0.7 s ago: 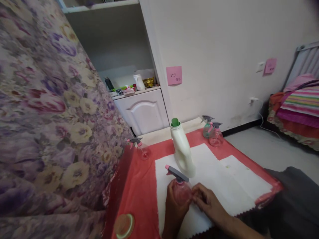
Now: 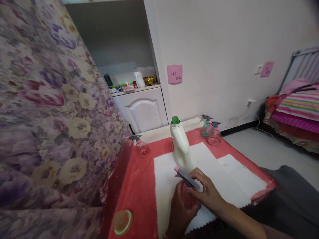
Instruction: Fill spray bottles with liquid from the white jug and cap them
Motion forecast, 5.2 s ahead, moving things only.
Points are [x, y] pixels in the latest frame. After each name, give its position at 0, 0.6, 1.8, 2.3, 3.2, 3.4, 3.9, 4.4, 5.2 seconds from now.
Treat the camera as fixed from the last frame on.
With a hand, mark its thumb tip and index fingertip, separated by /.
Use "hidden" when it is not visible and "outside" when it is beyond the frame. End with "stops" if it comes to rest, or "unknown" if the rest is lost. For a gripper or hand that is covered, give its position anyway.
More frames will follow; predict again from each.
gray and pink spray head with tube: [187, 179] [187, 179] [188, 178] [188, 179] [190, 180] [192, 175] [217, 183] [231, 184] [177, 185]
left hand: [202, 204]/[189, 180] [202, 204]/[189, 179] [202, 206]/[189, 179] [202, 206]/[189, 180] [200, 207]/[190, 180] [199, 207]/[189, 179] [201, 208]/[187, 180] [199, 206]/[185, 180] [171, 192]/[172, 178]
right hand: [186, 189]/[187, 186] [188, 189]/[186, 179] [190, 190]/[184, 177] [189, 192]/[185, 180] [189, 191]/[184, 179] [191, 186]/[189, 179] [203, 185]/[201, 171] [202, 182]/[205, 168] [177, 188]/[176, 190]

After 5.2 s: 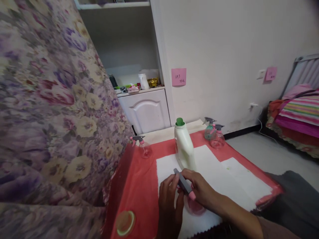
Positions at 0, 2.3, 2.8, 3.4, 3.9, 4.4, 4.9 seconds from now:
gray and pink spray head with tube: [184, 185] [166, 184] [166, 181] [164, 181] [165, 182] [165, 183] [161, 181]
white jug with green spout: [185, 147] [185, 147] [185, 147] [185, 147] [186, 148] [187, 145] [206, 150]
left hand: [176, 192]/[177, 178] [164, 189]/[165, 184] [165, 187]/[165, 182] [161, 186]/[162, 183] [161, 189]/[164, 183] [161, 190]/[165, 183] [159, 188]/[162, 184]

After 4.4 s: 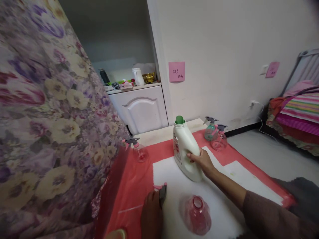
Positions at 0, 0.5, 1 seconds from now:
white jug with green spout: [187, 151] [210, 157] [248, 190]
left hand: [157, 202]/[162, 192] [155, 199]/[159, 193] [177, 206]/[173, 190]
right hand: [188, 155]/[190, 154] [213, 155]/[217, 155] [253, 182]/[251, 179]

